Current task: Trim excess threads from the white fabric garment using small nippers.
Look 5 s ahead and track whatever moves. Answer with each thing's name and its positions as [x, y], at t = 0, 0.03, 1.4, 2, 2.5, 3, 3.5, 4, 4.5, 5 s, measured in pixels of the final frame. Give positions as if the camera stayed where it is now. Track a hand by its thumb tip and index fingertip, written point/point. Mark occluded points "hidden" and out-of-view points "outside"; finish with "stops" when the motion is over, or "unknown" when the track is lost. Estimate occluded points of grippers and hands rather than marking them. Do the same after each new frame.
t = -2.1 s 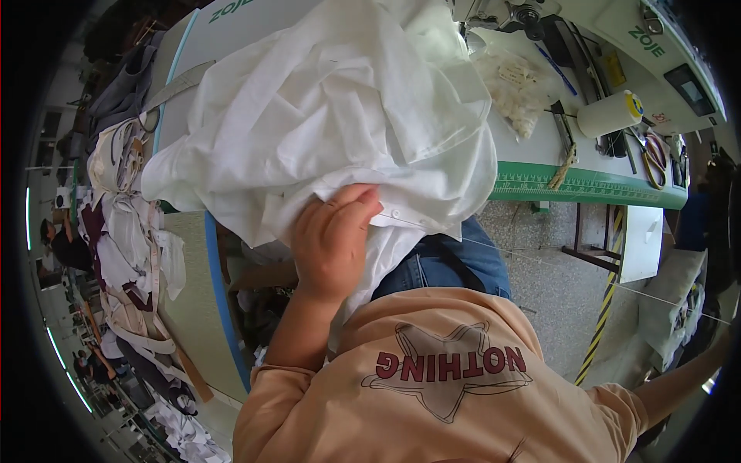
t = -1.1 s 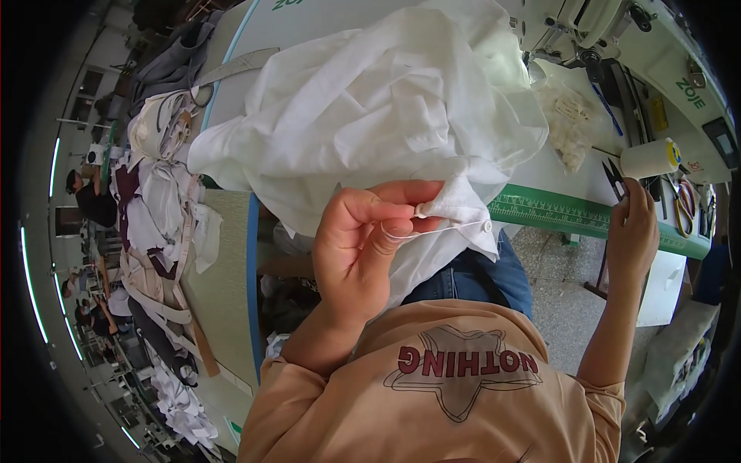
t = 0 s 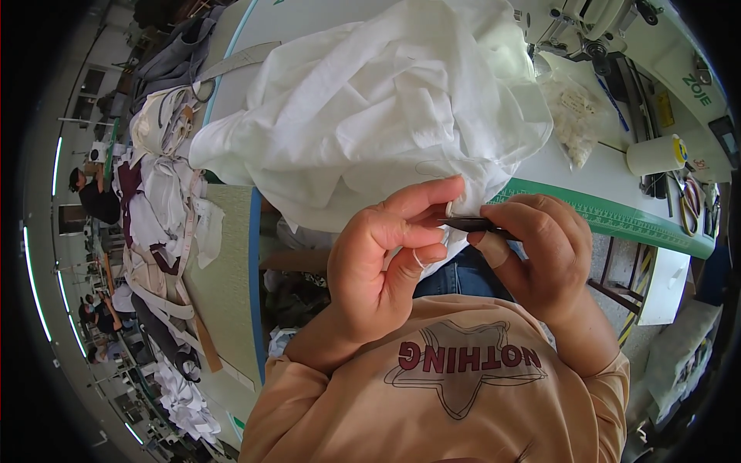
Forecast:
black thread nippers: [484, 226] [487, 224] [616, 177] stops
sewing needle with white thread: [418, 258] [418, 255] hidden [476, 180] [450, 224] [458, 250] [461, 233] [490, 210] [492, 210] [470, 259]
left hand: [436, 244]/[429, 231] [436, 242]/[428, 228] [433, 250]/[420, 232] [434, 286]/[415, 259] [447, 253]/[438, 222] [443, 260]/[445, 255] [456, 261]/[424, 272] [453, 260]/[433, 288] [448, 255]/[428, 281] [419, 244]/[417, 238]
right hand: [477, 238]/[499, 213] [481, 238]/[502, 216] [493, 172]/[489, 170] [493, 179]/[490, 172] [465, 225]/[464, 218] [477, 251]/[471, 244] [477, 236]/[476, 231] [508, 212]/[507, 203] [511, 212]/[511, 203] [505, 260]/[507, 257]

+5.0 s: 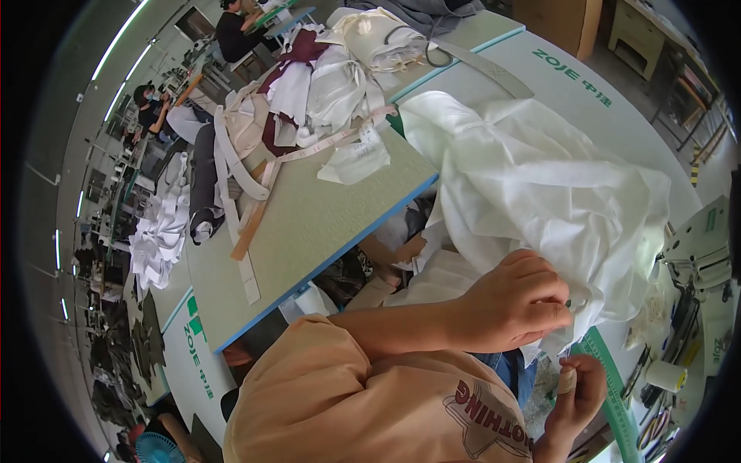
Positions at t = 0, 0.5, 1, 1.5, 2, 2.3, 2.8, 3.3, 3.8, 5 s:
white button-up shirt: [544, 203] [544, 203] [544, 203] [544, 203] [555, 208] [559, 180] [577, 211] [572, 219] [574, 224] [573, 228]
sewing needle with white thread: [564, 351] [537, 298] [519, 336] [566, 401] [600, 346] hidden hidden hidden [568, 316] [568, 309]
left hand: [548, 320]/[565, 317] [461, 207]/[460, 203] [370, 163]/[373, 164] [466, 287]/[473, 288] [470, 225]/[499, 212] [486, 62]/[499, 42] [517, 213]/[512, 209] [566, 276]/[569, 276] [562, 287]/[569, 285] [560, 288]/[565, 289]
right hand: [573, 366]/[572, 365] [592, 405]/[590, 398] [616, 462]/outside [644, 447]/[644, 445] [599, 337]/[612, 333] [613, 358]/[625, 354] [572, 358]/[585, 334] [574, 364]/[589, 350] [567, 336]/[575, 323] [566, 334]/[578, 317]

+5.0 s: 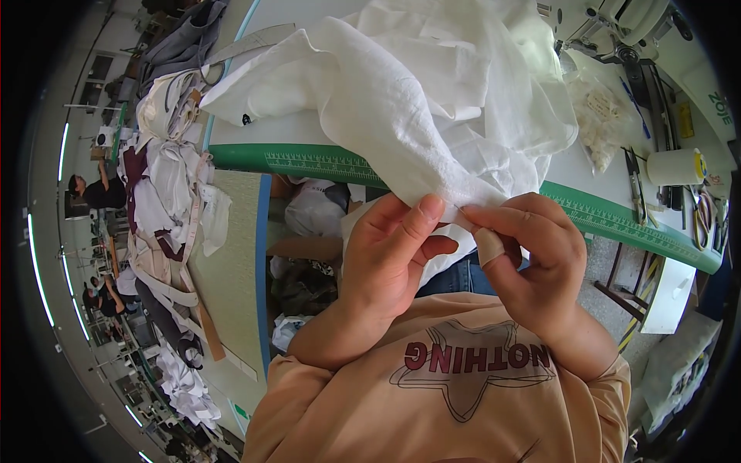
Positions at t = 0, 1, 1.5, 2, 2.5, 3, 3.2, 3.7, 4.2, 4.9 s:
sewing needle with white thread: [460, 210] [460, 211] [460, 212] [460, 209] [462, 217] [464, 214] [465, 220] [475, 229] [474, 234] [475, 224]
right hand: [486, 236]/[477, 212] [488, 237]/[479, 214] [490, 242]/[481, 215] [487, 237]/[478, 213] [482, 232]/[475, 210] [491, 234]/[483, 215] [491, 236]/[484, 219] [496, 242]/[489, 224] [494, 245]/[482, 233] [487, 234]/[491, 217]

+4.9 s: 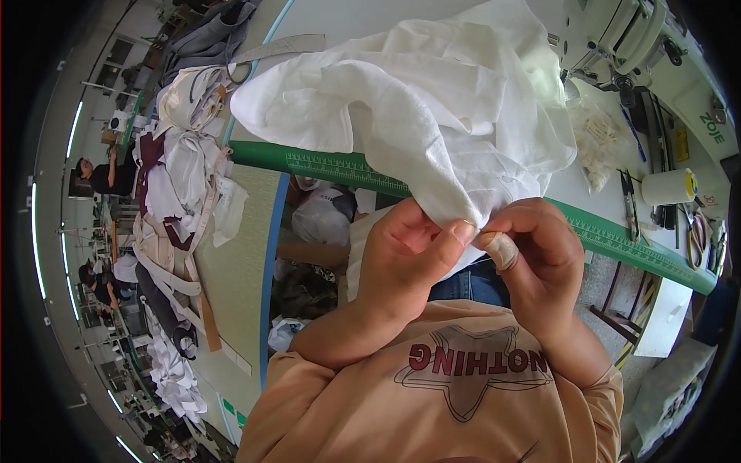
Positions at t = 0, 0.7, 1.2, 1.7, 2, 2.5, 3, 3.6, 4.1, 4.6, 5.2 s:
white button-up shirt: [446, 122] [430, 100] [437, 110] [420, 99] [412, 97] [416, 81] stops
black thread nippers: [630, 203] [630, 203] [630, 203] [630, 203] [630, 203] [630, 203] [639, 206] [633, 156] [575, 171] [455, 209] [222, 229]
sewing needle with white thread: [479, 233] [536, 186] [575, 92] [577, 153] [493, 73] hidden hidden hidden hidden hidden hidden
gray striped fabric cord: hidden hidden hidden hidden hidden hidden [58, 265] [58, 265] [58, 265] [163, 235] [171, 258]
left hand: [460, 232]/[471, 206] [465, 190]/[461, 185] [338, 49]/[346, 48] [326, 35]/[331, 42] [327, 63]/[320, 68] [311, 103]/[304, 99] [204, 179]/[201, 174] [130, 259]/[123, 250] [226, 195]/[213, 199] [236, 183]/[242, 179] [204, 243]/[173, 225]
right hand: [489, 242]/[493, 227] [638, 160]/[617, 144] unknown

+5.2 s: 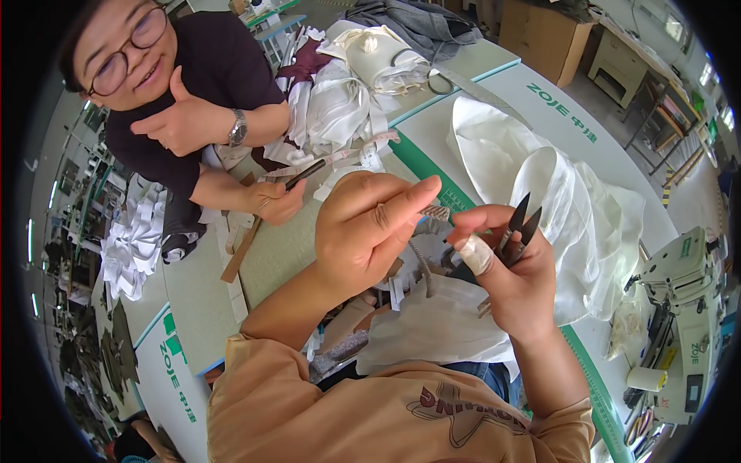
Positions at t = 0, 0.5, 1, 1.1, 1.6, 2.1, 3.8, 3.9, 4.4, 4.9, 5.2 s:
black thread nippers: [513, 243] [515, 217] [515, 210] [512, 210] [515, 239] [512, 237] hidden [469, 233] [474, 233] [470, 230] [467, 228]
gray striped fabric cord: [434, 213] [445, 204] [456, 203] [459, 201] [454, 218] [455, 220] [435, 220] stops
left hand: [418, 214]/[434, 180] [431, 222]/[445, 189] [439, 228]/[443, 230] [439, 226]/[444, 230] [439, 225]/[447, 216] [439, 233]/[437, 217] [413, 225]/[421, 207] [414, 226]/[422, 206] [421, 236]/[424, 212] [417, 230]/[421, 210] [418, 225]/[423, 207]
right hand: [462, 244]/[464, 226] [464, 221]/[466, 206] [478, 208]/[470, 199] [471, 211]/[465, 199] [459, 235]/[462, 220] [455, 237]/[459, 223] unknown

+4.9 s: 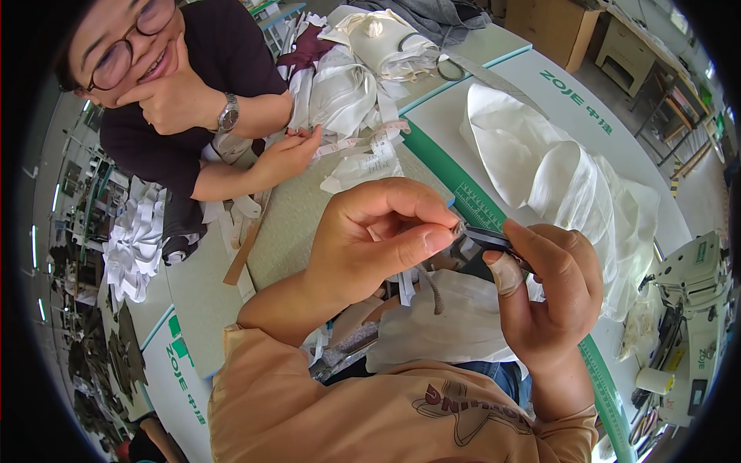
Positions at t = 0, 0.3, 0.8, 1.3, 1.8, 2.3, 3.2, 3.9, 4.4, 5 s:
black thread nippers: [496, 242] [492, 239] [485, 233] [484, 219] [475, 222] [512, 231] [489, 229] [494, 241] [485, 246] [475, 249]
gray striped fabric cord: [456, 231] [453, 230] [458, 228] [454, 212] [456, 220] [458, 222] [461, 223] [447, 256] [460, 241] [460, 248]
left hand: [436, 243]/[442, 220] [437, 236]/[443, 216] [450, 231]/[456, 213] [441, 218]/[451, 203] [444, 225]/[451, 209] [445, 219]/[460, 208] [450, 227]/[457, 213] [444, 234]/[455, 221] [449, 245]/[462, 228] [455, 261]/[457, 242]
right hand: [493, 256]/[515, 228] [495, 253]/[517, 225] [510, 237]/[514, 225] [502, 228]/[513, 210] [505, 226]/[504, 227] [522, 250]/[538, 213] [519, 246]/[523, 215] [493, 271]/[503, 233] [523, 254]/[519, 250] [514, 250]/[509, 257]

